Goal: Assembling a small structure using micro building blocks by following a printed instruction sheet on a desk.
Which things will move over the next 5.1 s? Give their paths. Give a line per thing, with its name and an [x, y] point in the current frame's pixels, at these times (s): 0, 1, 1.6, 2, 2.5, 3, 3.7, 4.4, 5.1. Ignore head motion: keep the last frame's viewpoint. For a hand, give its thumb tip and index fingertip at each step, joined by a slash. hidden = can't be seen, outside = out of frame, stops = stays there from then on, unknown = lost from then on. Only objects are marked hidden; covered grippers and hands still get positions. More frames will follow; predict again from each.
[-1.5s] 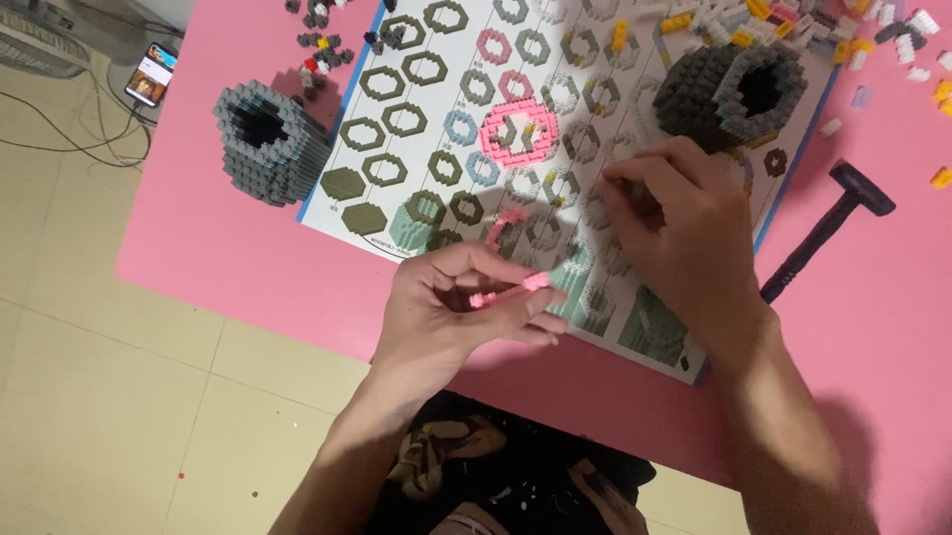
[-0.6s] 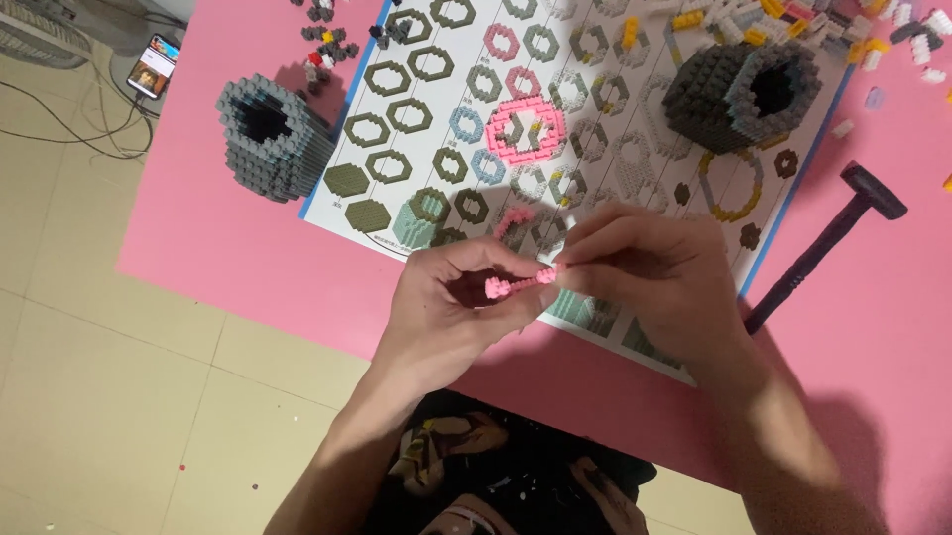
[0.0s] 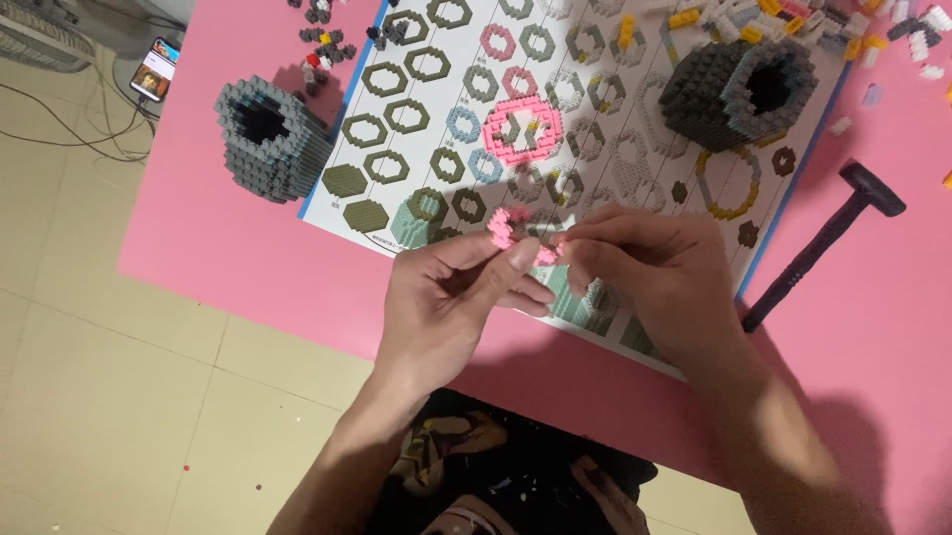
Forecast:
short curved pink block segment: [518, 245] [525, 255] [524, 255] [523, 255] [524, 257] [525, 259] [525, 259] [522, 265] [518, 256]
left hand: [531, 255]/[549, 255] [540, 270]/[555, 261] [538, 268]/[554, 273] [538, 270]/[554, 264] [542, 269]/[555, 273] [543, 270]/[556, 273] [542, 272]/[559, 277] [539, 281]/[555, 277] [533, 278]/[553, 271]
right hand: [570, 252]/[560, 248] [570, 261]/[566, 262] [564, 268]/[564, 267] [562, 267]/[561, 269] [565, 268]/[560, 266] [560, 272]/[557, 269] [559, 277]/[558, 275] [560, 273]/[553, 280] [553, 277]/[548, 291]

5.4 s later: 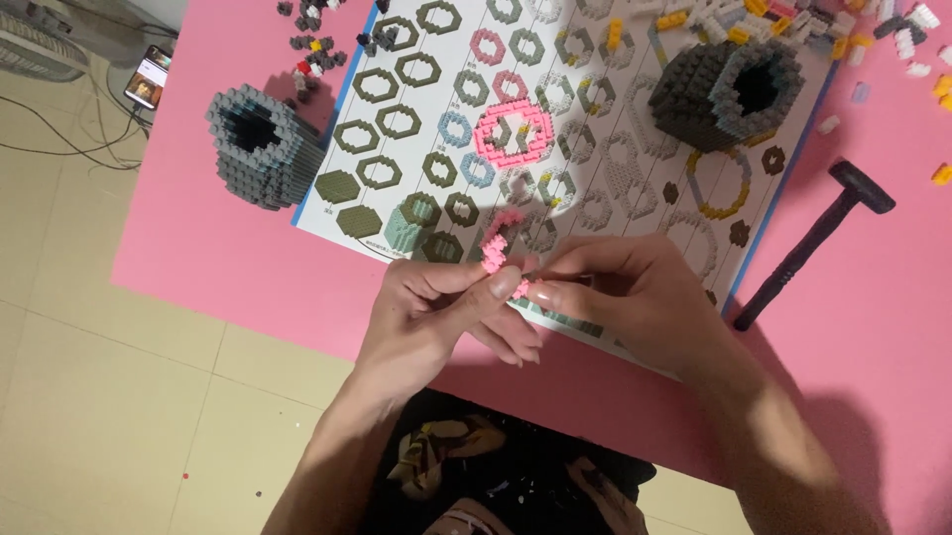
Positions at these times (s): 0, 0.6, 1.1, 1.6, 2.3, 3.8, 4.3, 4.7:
short curved pink block segment: [501, 267] [506, 269] [573, 253] [545, 259] [559, 233] [526, 261] stops
C-shaped pink block segment: [501, 220] [501, 220] [501, 220] [501, 220] [482, 224] [480, 227] [487, 216] [477, 220]
left hand: [517, 285]/[541, 289] [517, 294]/[538, 282] [501, 265]/[482, 195] [507, 254]/[489, 175] [472, 229]/[463, 230] [470, 259]/[470, 197] [474, 228]/[483, 208] [508, 24]/[520, 18]
right hand: [533, 291]/[528, 302] [541, 284]/[534, 291] [597, 252]/[594, 238] [550, 231]/[546, 218] [580, 213]/[579, 204] [626, 151]/[640, 134] outside outside

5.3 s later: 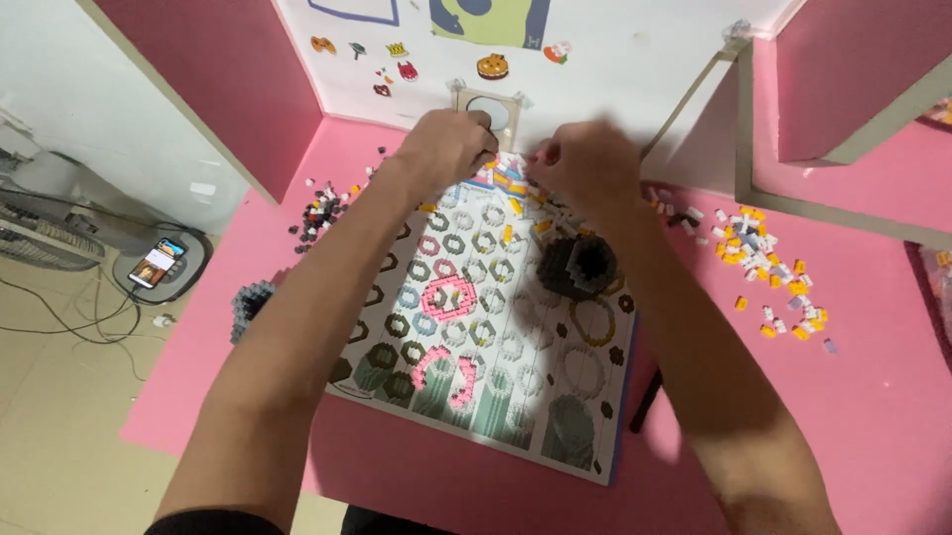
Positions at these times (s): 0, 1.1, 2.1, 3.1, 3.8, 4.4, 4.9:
C-shaped pink block segment: [425, 360] hidden [431, 377] [463, 418] [464, 419] [462, 444] [465, 446]
tiny pink brick: hidden [567, 331] [504, 378] [472, 401] [473, 404] [475, 401] [479, 399]
left hand: [484, 158]/[486, 159] [533, 315]/[517, 346] [437, 374]/[431, 366] [471, 429]/[469, 406] [472, 434]/[470, 405] [464, 414]/[477, 400] [470, 410]/[483, 401]
right hand: [538, 158]/[555, 161] [575, 342]/[567, 321] [507, 392]/[507, 374] [484, 396]/[475, 391] [485, 398]/[480, 399] [490, 404]/[482, 396] [487, 408]/[483, 405]

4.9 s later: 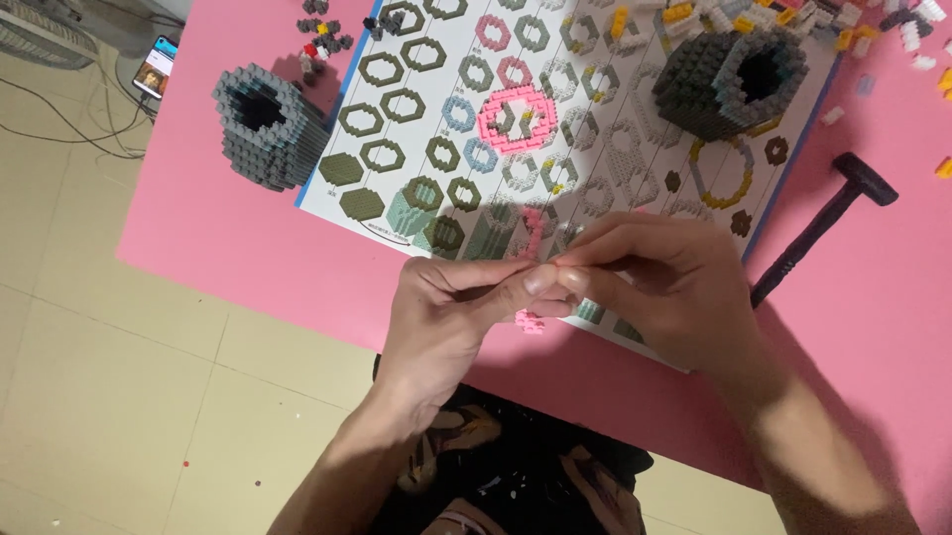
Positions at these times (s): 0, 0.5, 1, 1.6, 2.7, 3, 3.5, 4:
short curved pink block segment: [534, 232] [534, 232] [534, 232] [534, 232] [523, 238] [530, 253] [547, 253] [565, 248]
C-shaped pink block segment: [528, 315] [534, 313] [548, 267] [554, 292] [462, 250] [466, 240] [490, 266] [502, 276]
tiny pink brick: [558, 262] [565, 260] [573, 258] [575, 281] [486, 212] [483, 207] [512, 220] [532, 230]
left hand: [552, 278]/[567, 266] [553, 272]/[571, 265] [554, 293]/[561, 262] [556, 313]/[537, 239] [461, 218]/[481, 212] [459, 214]/[477, 205] [496, 225]/[513, 207] [515, 236]/[513, 209]
right hand: [570, 276]/[562, 271] [568, 272]/[565, 261] [573, 278]/[563, 239] [566, 292]/[572, 282] [525, 245]/[538, 218] [529, 254]/[541, 249] [559, 263]/[557, 242] [555, 259]/[560, 234]

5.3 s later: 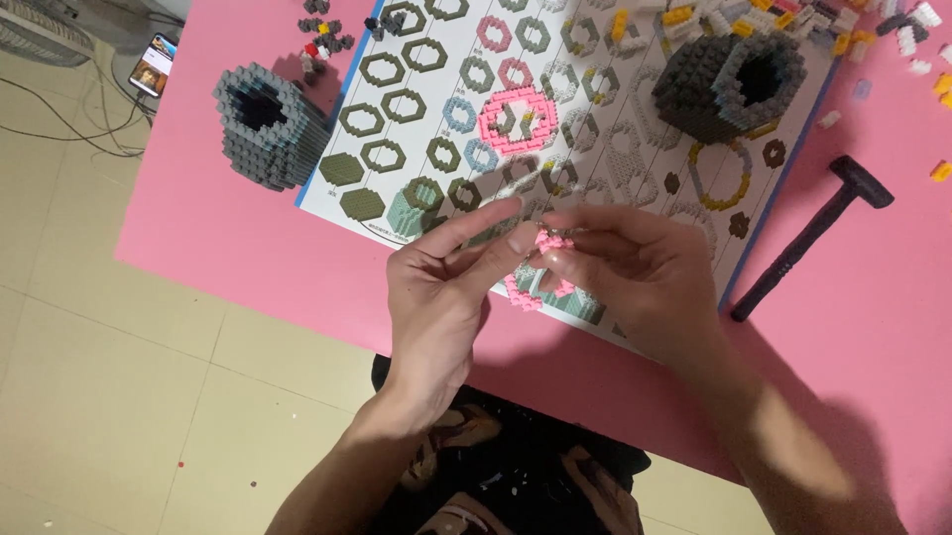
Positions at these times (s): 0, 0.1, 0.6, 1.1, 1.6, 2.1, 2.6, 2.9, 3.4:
short curved pink block segment: [562, 251] [563, 252] [564, 249] [564, 252] [566, 254] [567, 254] [571, 255] [580, 255] [580, 240]
C-shaped pink block segment: [512, 285] [514, 286] [516, 284] [518, 286] [522, 288] [520, 288] [526, 288] [537, 290] [534, 259]
left hand: [527, 240]/[517, 202] [528, 242]/[518, 202] [527, 242]/[520, 204] [529, 243]/[522, 207] [534, 244]/[529, 208] [536, 244]/[527, 207] [540, 248]/[531, 208] [549, 250]/[541, 213] [526, 251]/[523, 227]
right hand: [555, 262]/[550, 221] [555, 262]/[550, 224] [556, 266]/[553, 224] [559, 267]/[556, 224] [562, 268]/[556, 219] [563, 266]/[557, 221] [567, 266]/[562, 230] [571, 263]/[568, 232] [572, 250]/[574, 219]

